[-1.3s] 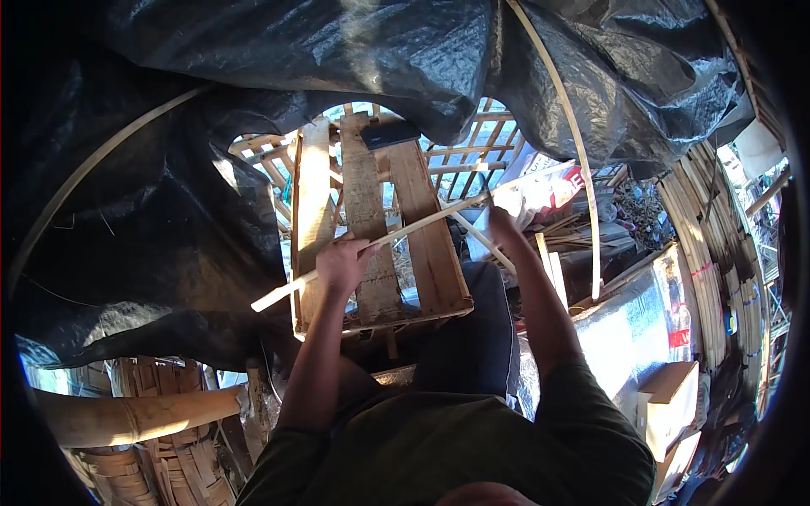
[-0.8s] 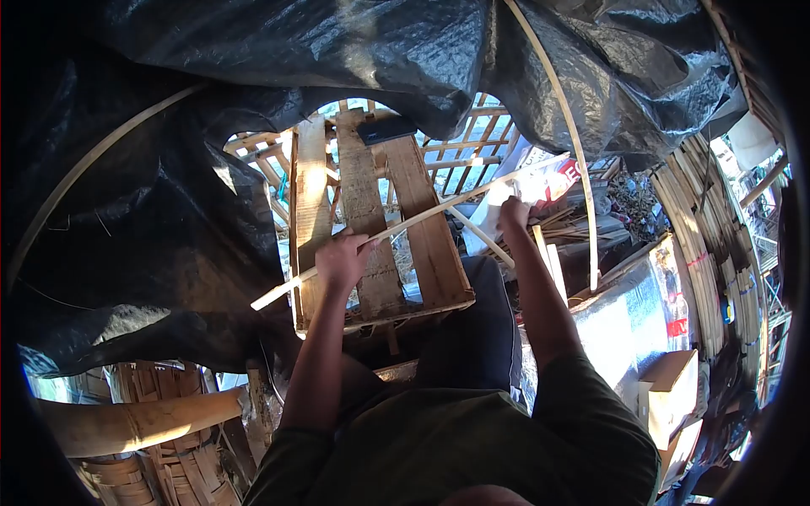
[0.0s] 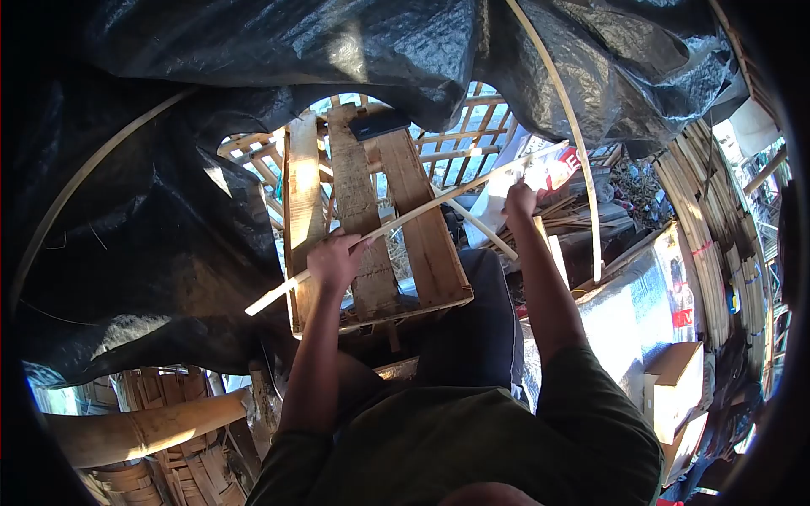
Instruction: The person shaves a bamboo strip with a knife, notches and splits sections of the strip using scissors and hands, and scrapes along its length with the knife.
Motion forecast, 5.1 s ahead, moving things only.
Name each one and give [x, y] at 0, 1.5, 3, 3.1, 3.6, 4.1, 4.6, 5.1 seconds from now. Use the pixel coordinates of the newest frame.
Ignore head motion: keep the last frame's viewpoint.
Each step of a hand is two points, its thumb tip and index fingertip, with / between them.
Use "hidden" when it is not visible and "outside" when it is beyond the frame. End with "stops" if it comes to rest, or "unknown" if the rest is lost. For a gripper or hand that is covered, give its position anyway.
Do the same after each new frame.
knife with pink handle: [523, 176] [476, 184] [472, 187] [472, 187] [471, 187] [502, 175] [525, 173] [470, 188]
right hand: [503, 183]/[498, 194] [485, 191]/[484, 199] [474, 193]/[466, 204] [471, 193]/[463, 207] [472, 191]/[467, 205] [482, 186]/[478, 195] [509, 178]/[505, 185] [474, 189]/[475, 203]

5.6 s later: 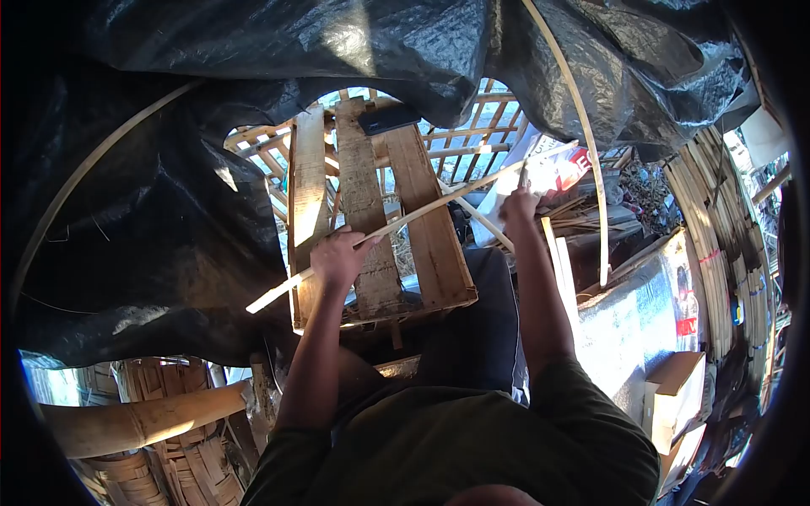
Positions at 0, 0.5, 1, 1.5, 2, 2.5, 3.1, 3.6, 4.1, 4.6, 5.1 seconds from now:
long pale bamboo strip: [411, 216] [413, 215] [415, 217] [408, 218] [403, 219] [406, 218] [415, 215] [419, 213] [416, 214] [396, 225] [411, 215]
knife with pink handle: [523, 181] [475, 185] [477, 187] [471, 177] [472, 180] [473, 182] [478, 185] [487, 180] [475, 173] [383, 171] [493, 161]
right hand: [502, 188]/[498, 196] [477, 191]/[475, 206] [481, 193]/[479, 209] [474, 186]/[477, 204] [475, 205]/[483, 199] [479, 204]/[480, 202] [480, 192]/[488, 201] [473, 183]/[480, 190] [467, 179]/[473, 182] [384, 197]/[397, 194] [490, 177]/[494, 176]

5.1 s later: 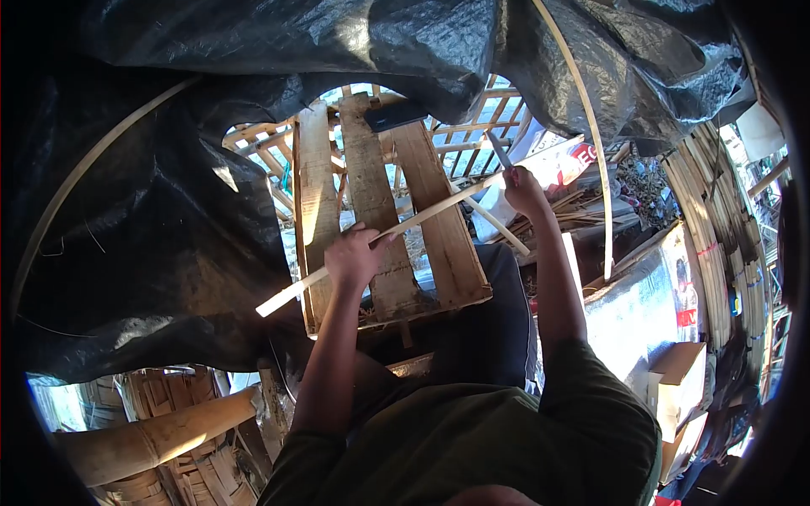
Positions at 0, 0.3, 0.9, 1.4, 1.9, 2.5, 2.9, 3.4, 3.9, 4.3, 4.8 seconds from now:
knife with pink handle: [504, 158] [486, 177] [476, 180] [486, 171] [491, 181] [491, 181] [486, 178] [487, 180] [548, 120] [472, 180] [471, 181]
right hand: [501, 174]/[504, 173] [495, 185]/[492, 196] [478, 184]/[480, 200] [483, 178]/[486, 191] [492, 188]/[491, 204] [493, 188]/[489, 201] [487, 192]/[490, 199] [487, 204]/[487, 197] [540, 135]/[532, 141] [476, 198]/[476, 195] [474, 203]/[472, 191]

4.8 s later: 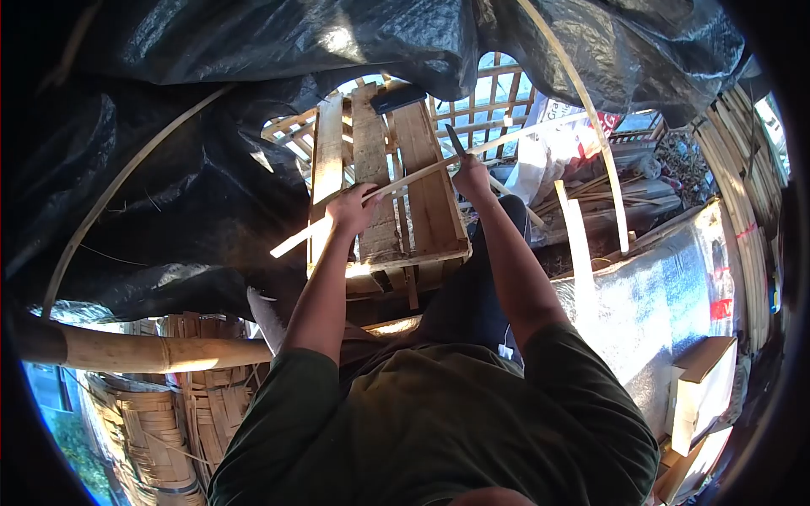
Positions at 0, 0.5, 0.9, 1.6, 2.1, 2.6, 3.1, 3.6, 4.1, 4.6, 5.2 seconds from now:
long pale bamboo strip: [418, 175] [419, 174] [409, 178] [397, 183] [363, 180] [368, 167] [358, 163] [371, 149] stops
knife with pink handle: [458, 147] [458, 147] [461, 149] [462, 146] [425, 125] [414, 138] [413, 132] [414, 112] [432, 121] [424, 120] [423, 123]
left hand: [381, 194]/[375, 189] [381, 194]/[377, 189] [379, 195]/[375, 192] [374, 197]/[373, 194] [330, 202]/[328, 200] [330, 191]/[326, 188] [312, 186]/[309, 187] [334, 177]/[331, 178] [353, 175]/[351, 172] stops
right hand: [461, 167]/[461, 157] [461, 164]/[462, 159] [462, 169]/[466, 158] [463, 165]/[469, 159] [442, 138]/[448, 146] [431, 147]/[435, 150] [426, 139]/[436, 146] [426, 116]/[430, 120] [433, 124]/[445, 136] [423, 125]/[433, 137] [426, 126]/[436, 137]

